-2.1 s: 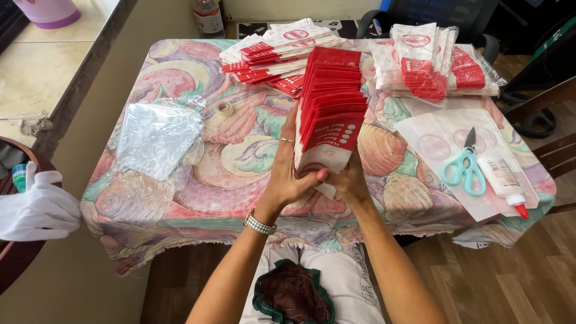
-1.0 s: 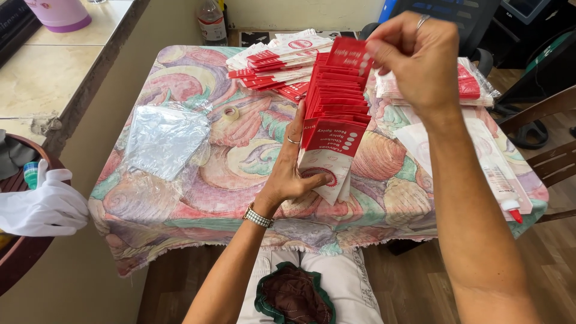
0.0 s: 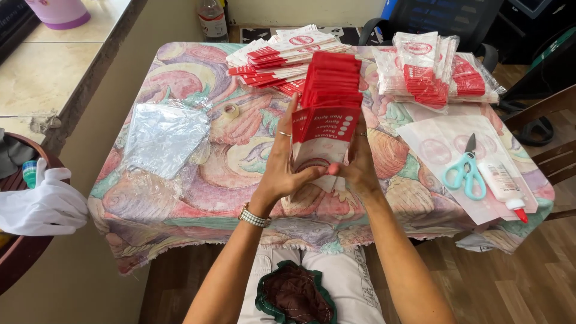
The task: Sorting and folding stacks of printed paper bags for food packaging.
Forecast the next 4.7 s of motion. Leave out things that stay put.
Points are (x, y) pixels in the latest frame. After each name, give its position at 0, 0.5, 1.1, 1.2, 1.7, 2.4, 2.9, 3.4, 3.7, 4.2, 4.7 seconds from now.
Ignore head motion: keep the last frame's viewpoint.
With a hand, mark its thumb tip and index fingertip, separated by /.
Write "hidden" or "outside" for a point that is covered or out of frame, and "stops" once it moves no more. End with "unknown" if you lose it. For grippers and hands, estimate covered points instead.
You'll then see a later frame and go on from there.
left hand: (329, 169)/(291, 91) (334, 167)/(281, 91) (331, 162)/(307, 88) (324, 163)/(300, 87) (336, 161)/(301, 87) (331, 165)/(298, 88) (331, 165)/(296, 90) (336, 165)/(292, 89) (332, 164)/(315, 95) (335, 169)/(308, 90) (339, 171)/(299, 92)
right hand: (324, 175)/(345, 104) (330, 159)/(333, 118) (331, 127)/(333, 91) (298, 123)/(309, 100) (338, 82)/(347, 78) (318, 149)/(329, 95) (369, 92)/(361, 88) (388, 141)/(416, 41) (320, 145)/(335, 118) (320, 177)/(334, 123) (325, 180)/(333, 125)

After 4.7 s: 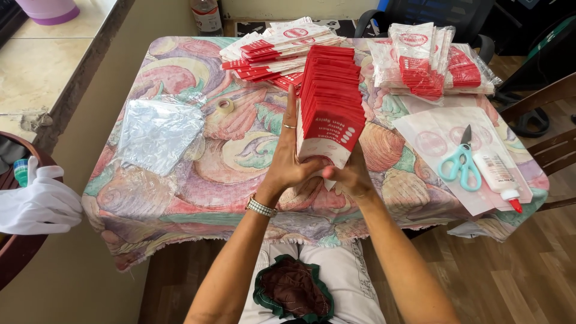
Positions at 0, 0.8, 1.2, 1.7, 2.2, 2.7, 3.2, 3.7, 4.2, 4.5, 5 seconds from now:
stack of red and white paper bags: (330, 112) (334, 112) (334, 112) (334, 113) (333, 113) (333, 111) (332, 111) (331, 110) (338, 112) (338, 109) (332, 136)
left hand: (333, 163)/(292, 84) (327, 162)/(299, 92) (324, 162)/(301, 93) (321, 166)/(302, 91) (330, 163)/(299, 88) (331, 164)/(298, 88) (326, 161)/(291, 88) (330, 163)/(302, 94) (331, 153)/(297, 92) (322, 149)/(296, 84) (323, 169)/(320, 134)
right hand: (320, 173)/(327, 118) (345, 48)/(351, 47) (343, 50)/(350, 52) (335, 51)/(338, 47) (335, 55)/(340, 60) (382, 137)/(382, 56) (317, 161)/(338, 108) (305, 168)/(336, 107) (331, 142)/(343, 117) (322, 133)/(336, 112) (329, 142)/(345, 129)

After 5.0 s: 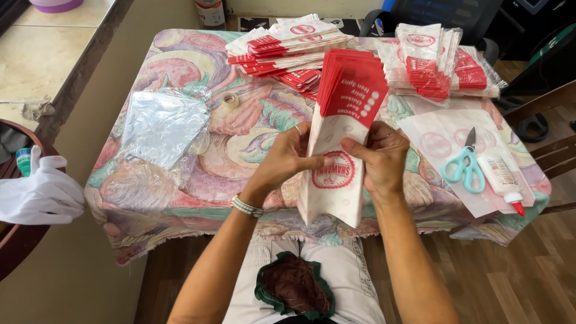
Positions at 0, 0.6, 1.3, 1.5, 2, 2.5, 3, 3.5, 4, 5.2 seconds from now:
stack of red and white paper bags: (342, 135) (336, 130) (339, 137) (338, 137) (357, 137) (340, 114) (340, 107) (339, 104) (341, 108) (355, 187)
left hand: (333, 169)/(330, 133) (328, 161)/(320, 143) (341, 178)/(329, 152) (334, 172)/(326, 151) (297, 141)/(305, 123) (329, 139)/(324, 118) (335, 144)/(310, 81) (340, 139)/(309, 78) (327, 137)/(310, 82) (322, 165)/(314, 137)
right hand: (339, 141)/(356, 128) (341, 156)/(355, 133) (343, 164)/(354, 139) (344, 162)/(357, 134) (399, 157)/(416, 113) (350, 131)/(394, 85) (321, 155)/(333, 111) (316, 138)/(333, 105) (327, 127)/(338, 106) (364, 175)/(364, 173)

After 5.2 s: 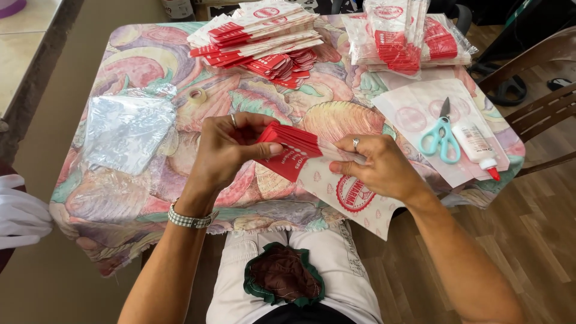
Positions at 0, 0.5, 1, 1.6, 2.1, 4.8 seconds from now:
stack of red and white paper bags: (324, 173) (317, 140) (324, 138) (336, 144) (360, 126) hidden
stack of red and white paper bags: (396, 34) (396, 34) (396, 34) (396, 34) (396, 34) (275, 118)
clear plastic bag: (396, 38) (396, 38) (396, 38) (396, 38) (396, 38) (269, 107)
left hand: (286, 155)/(276, 127) (256, 175)/(247, 113) (285, 166)/(273, 135) (282, 163)/(272, 140) (304, 140)/(303, 117) (299, 65)/(301, 60)
right hand: (332, 160)/(332, 157) (308, 140)/(314, 144) (304, 158)/(309, 127) (370, 154)/(378, 120) (402, 142)/(416, 96) unknown

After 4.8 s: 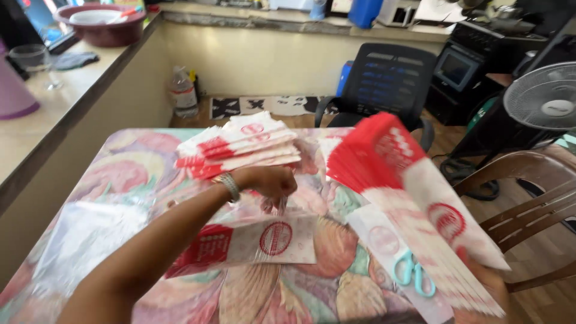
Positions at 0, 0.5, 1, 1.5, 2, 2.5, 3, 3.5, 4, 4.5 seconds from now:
stack of red and white paper bags: hidden (338, 249) (369, 240) (383, 226) (381, 296) outside (358, 246) (334, 263) (329, 265) (325, 271)
stack of red and white paper bags: (248, 243) (249, 245) (258, 238) (258, 284) (253, 257) (201, 289) outside (211, 283) (205, 287) (192, 286)
clear plastic bag: (243, 232) (244, 234) (248, 231) (249, 271) (175, 265) (118, 305) outside (195, 274) (173, 287) (166, 282)
left hand: (276, 191)/(277, 190) (275, 194)/(290, 181) (289, 209)/(281, 196) (272, 237)/(274, 233) (238, 246)/(241, 253) (182, 272)/(170, 307) (183, 262)/(175, 281) (242, 219)/(245, 225) (175, 212)/(176, 201) (150, 307)/(149, 311)

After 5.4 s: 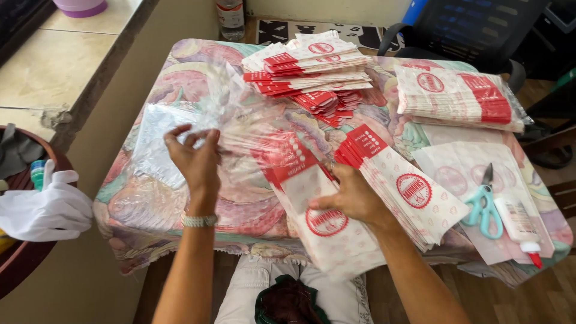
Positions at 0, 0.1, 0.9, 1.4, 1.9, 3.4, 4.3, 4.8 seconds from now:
stack of red and white paper bags: (313, 200) (327, 208) (340, 147) (349, 159) (350, 147) (361, 156) (350, 262) (382, 249)
clear plastic bag: (239, 126) (231, 121) (252, 135) stops
left hand: (215, 130)/(191, 127) (200, 120)/(180, 114) (340, 184)/(304, 125) (349, 191)/(326, 145) (343, 188)/(309, 119) (343, 191)/(318, 141) (299, 250)/(311, 213) (271, 160)/(267, 154)
right hand: (307, 212)/(308, 183) (327, 221)/(323, 185) (321, 191)/(347, 152) (317, 191)/(362, 139) (322, 195)/(333, 163) (346, 170)/(355, 154) (354, 267)/(348, 239) (392, 266)/(382, 231)

